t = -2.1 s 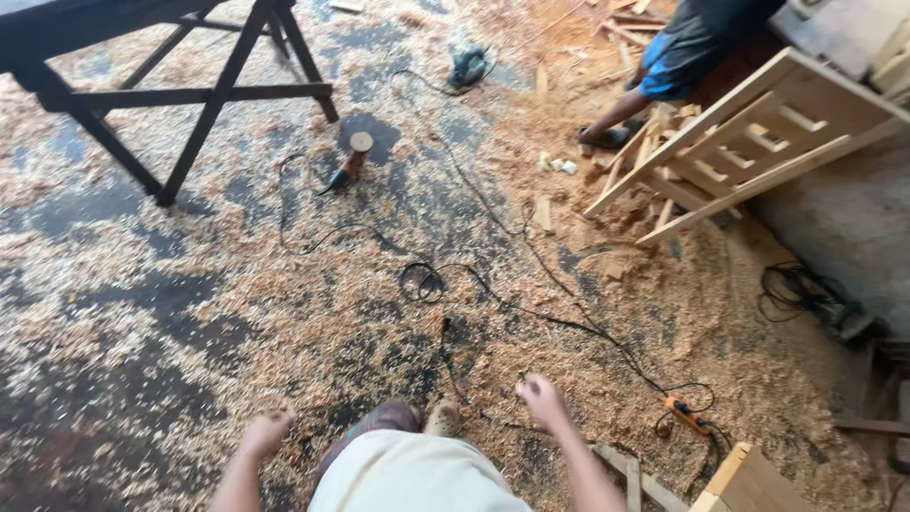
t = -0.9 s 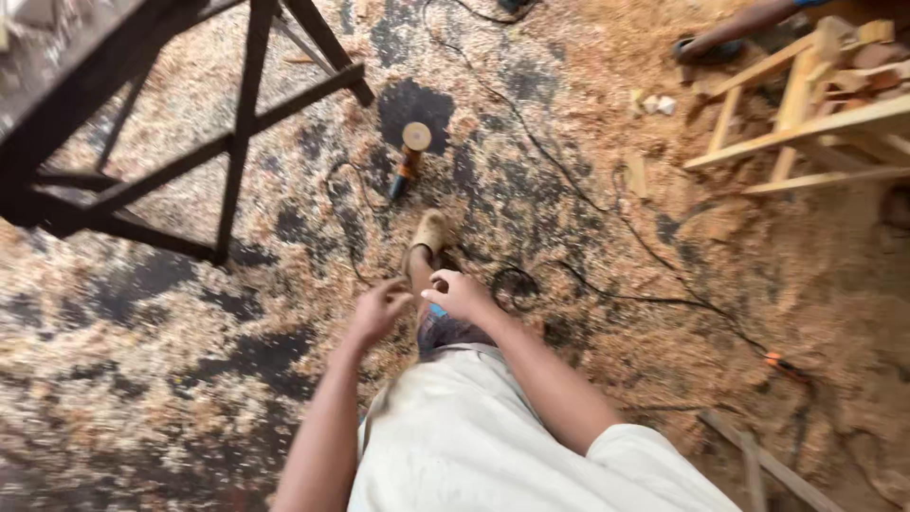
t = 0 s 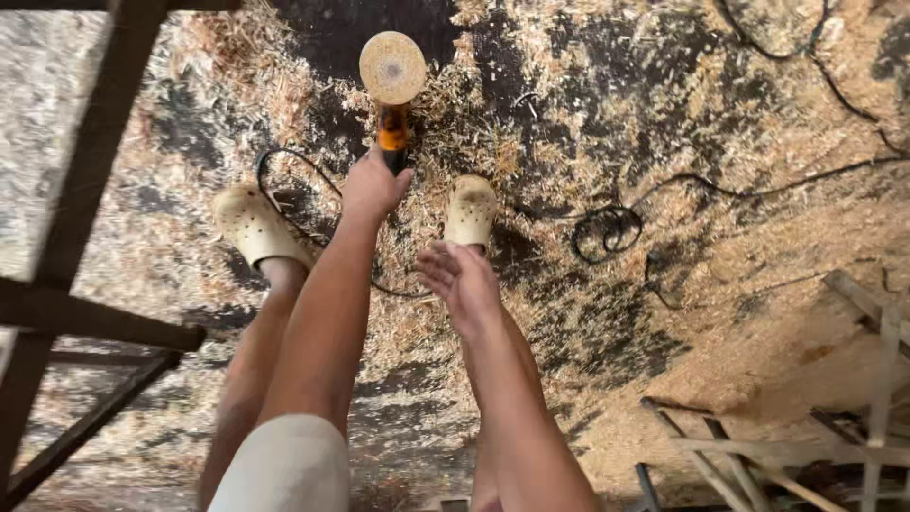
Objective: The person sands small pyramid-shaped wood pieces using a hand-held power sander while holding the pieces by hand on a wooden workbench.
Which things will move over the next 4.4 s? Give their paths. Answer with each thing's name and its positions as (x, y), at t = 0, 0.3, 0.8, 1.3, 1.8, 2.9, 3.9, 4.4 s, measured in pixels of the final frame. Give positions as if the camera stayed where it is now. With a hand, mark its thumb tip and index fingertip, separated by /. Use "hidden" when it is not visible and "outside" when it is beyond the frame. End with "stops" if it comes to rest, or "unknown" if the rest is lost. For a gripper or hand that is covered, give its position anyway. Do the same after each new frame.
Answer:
orange hand-held power sander: (392, 125) (387, 157) (429, 304) (539, 445) hidden hidden hidden outside
left hand: (410, 169)/(375, 146) (412, 191)/(376, 170) (426, 352)/(438, 332) outside outside outside outside unknown
right hand: (449, 237)/(431, 233) (445, 289)/(424, 280) (457, 278)/(418, 277) outside unknown

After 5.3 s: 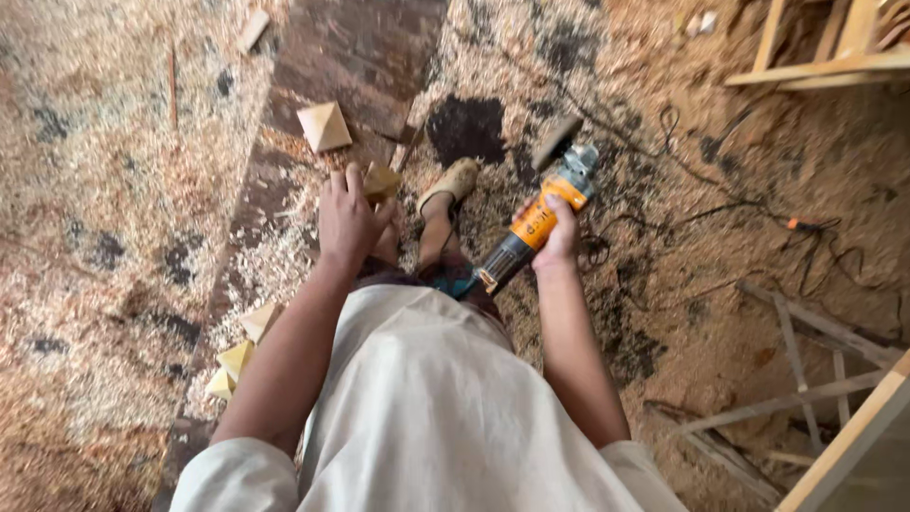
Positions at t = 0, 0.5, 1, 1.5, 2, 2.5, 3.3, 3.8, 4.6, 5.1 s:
orange hand-held power sander: (540, 218) (552, 209) (545, 217) (523, 209) (541, 224) (538, 236) (550, 228) (543, 212) (535, 197) (529, 191)
yellowish wooden pyramid piece: (380, 181) (351, 163) (334, 152) (321, 145) (323, 192) (393, 219) (495, 166) (449, 118) (447, 108) (451, 108)
left hand: (388, 204)/(356, 169) (398, 190)/(404, 172) (420, 226)/(415, 219) (344, 184)/(333, 178) (334, 190)/(314, 185) (380, 210)/(383, 214) (495, 175)/(482, 141) (455, 146)/(435, 92) (468, 135)/(433, 105) (452, 140)/(436, 104)
right hand: (550, 201)/(540, 193) (557, 188)/(547, 187) (552, 200)/(544, 199) (529, 196)/(521, 196) (544, 212)/(537, 215) (543, 223)/(537, 224) (556, 213)/(548, 209) (546, 198)/(538, 196) (538, 184)/(532, 183) (527, 180)/(523, 175)

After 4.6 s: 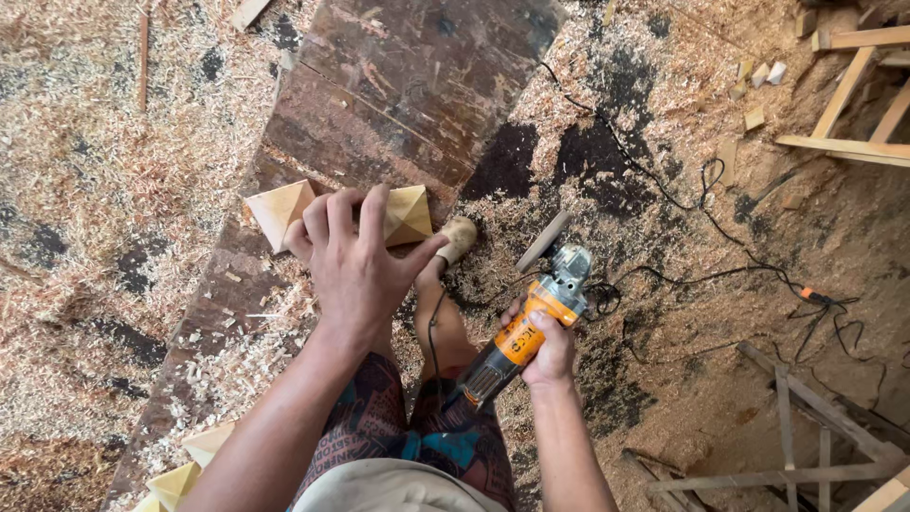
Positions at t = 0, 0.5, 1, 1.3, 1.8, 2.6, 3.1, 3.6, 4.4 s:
orange hand-held power sander: (525, 331) (518, 330) (507, 325) (503, 318) (500, 315) (528, 322) (496, 314) (526, 319) (518, 321)
yellowish wooden pyramid piece: (405, 215) (415, 213) (429, 231) (424, 235) (418, 236) (424, 230) (421, 230) (422, 236) (415, 226)
left hand: (439, 248)/(384, 194) (409, 253)/(389, 193) (416, 257)/(416, 206) (415, 259)/(417, 210) (417, 263)/(418, 213) (402, 252)/(418, 194) (409, 258)/(411, 202) (411, 264)/(409, 204) (396, 250)/(406, 188)
right hand: (534, 319)/(527, 297) (518, 318)/(516, 293) (490, 323)/(494, 297) (480, 321)/(485, 293) (475, 319)/(483, 295) (505, 319)/(514, 294) (470, 317)/(478, 290) (501, 313)/(509, 287) (496, 315)/(504, 290)

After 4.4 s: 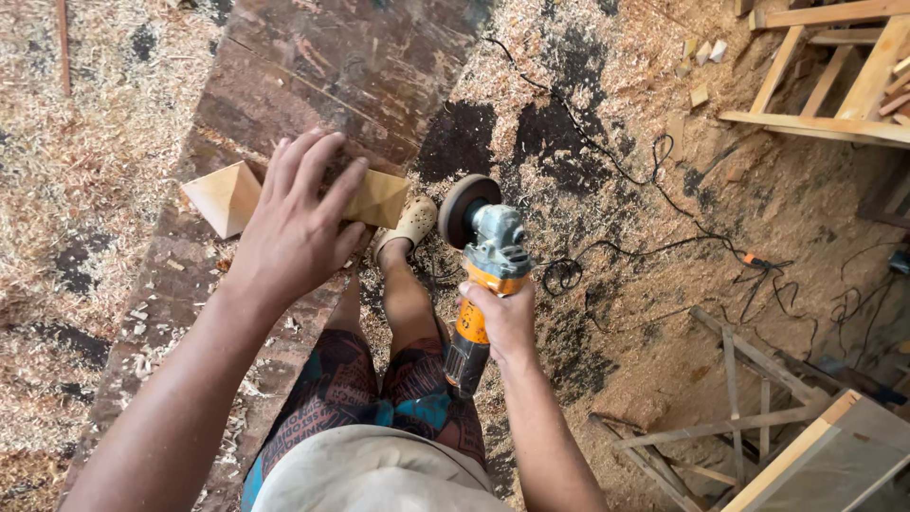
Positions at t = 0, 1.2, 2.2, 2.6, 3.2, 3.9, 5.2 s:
orange hand-held power sander: (486, 292) (504, 257) (478, 307) (489, 305) (446, 293) (433, 288) (479, 298)
yellowish wooden pyramid piece: (377, 199) (267, 359) (189, 424) (202, 426) stops
pale tan wooden pyramid piece: (223, 198) (223, 198) (223, 198) (230, 207) (386, 201) (389, 209) (372, 208)
left hand: (359, 228)/(364, 162) (272, 387)/(213, 380) (200, 423)/(155, 420) (236, 243)/(161, 196) (357, 219)/(370, 160) (368, 228)/(375, 179) (365, 225)/(367, 161)
right hand: (464, 287)/(470, 263) (488, 243)/(500, 214) (462, 289)/(472, 264) (475, 298)/(486, 269) (450, 275)/(433, 261) (436, 269)/(413, 253) (476, 280)/(462, 265)

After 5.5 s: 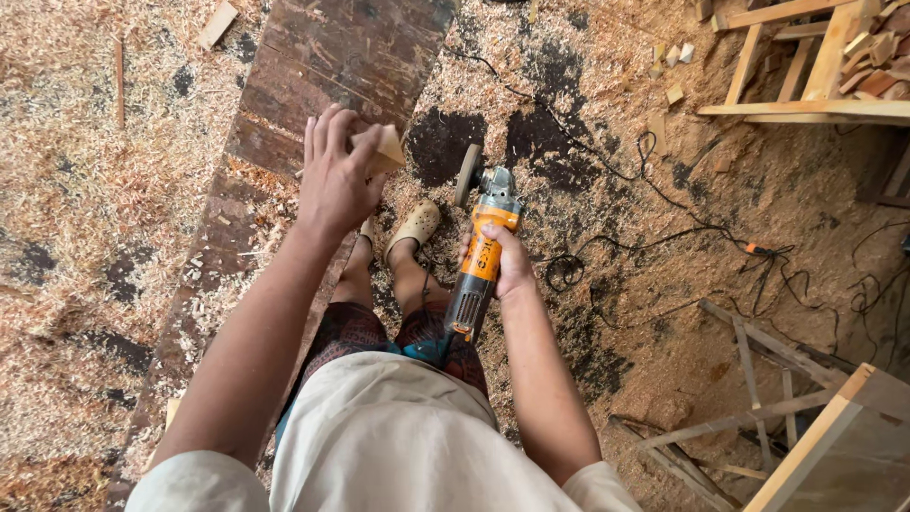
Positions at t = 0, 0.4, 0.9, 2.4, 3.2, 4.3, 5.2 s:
orange hand-held power sander: (485, 249) (457, 244) (448, 237) (477, 204) (449, 210) (445, 207) (450, 213)
pale tan wooden pyramid piece: (384, 149) (391, 153) (393, 157) (392, 130) (380, 119) (390, 125) (371, 128)
left hand: (383, 176)/(373, 126) (375, 179)/(380, 136) (378, 180)/(385, 140) (363, 142)/(377, 115) (366, 145)/(366, 95) (366, 149)/(375, 106) (356, 153)/(358, 108)
right hand: (481, 231)/(470, 223) (456, 226)/(440, 218) (449, 216)/(428, 213) (482, 176)/(458, 181) (450, 187)/(429, 185) (445, 181)/(423, 186) (448, 191)/(427, 187)

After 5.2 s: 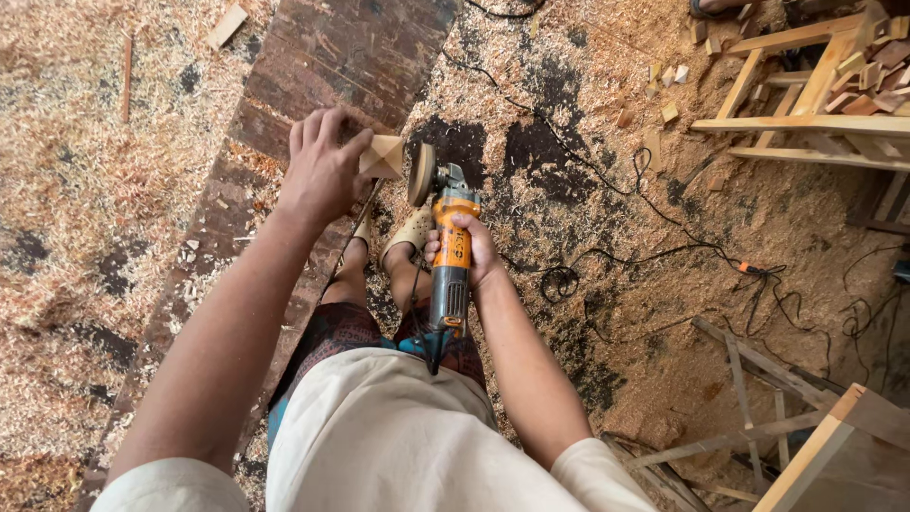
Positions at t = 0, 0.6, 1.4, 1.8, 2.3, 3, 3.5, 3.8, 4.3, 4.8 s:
orange hand-held power sander: (454, 242) (447, 238) (448, 235) (467, 226) (446, 223) (451, 223) (469, 226) (484, 231) (458, 225) (447, 221)
left hand: (364, 180)/(369, 137) (370, 185)/(377, 145) (370, 184)/(381, 146) (370, 187)/(374, 139) (372, 182)/(373, 135) (372, 184)/(374, 136) (359, 180)/(370, 130) (383, 178)/(338, 131) (373, 191)/(366, 143) (374, 191)/(368, 143)
right hand: (453, 221)/(430, 215) (446, 216)/(424, 216) (448, 212)/(428, 210) (448, 229)/(449, 213) (421, 223)/(429, 212) (429, 226)/(433, 214) (452, 222)/(459, 213) (464, 224)/(470, 213) (436, 227)/(440, 215) (426, 224)/(431, 212)

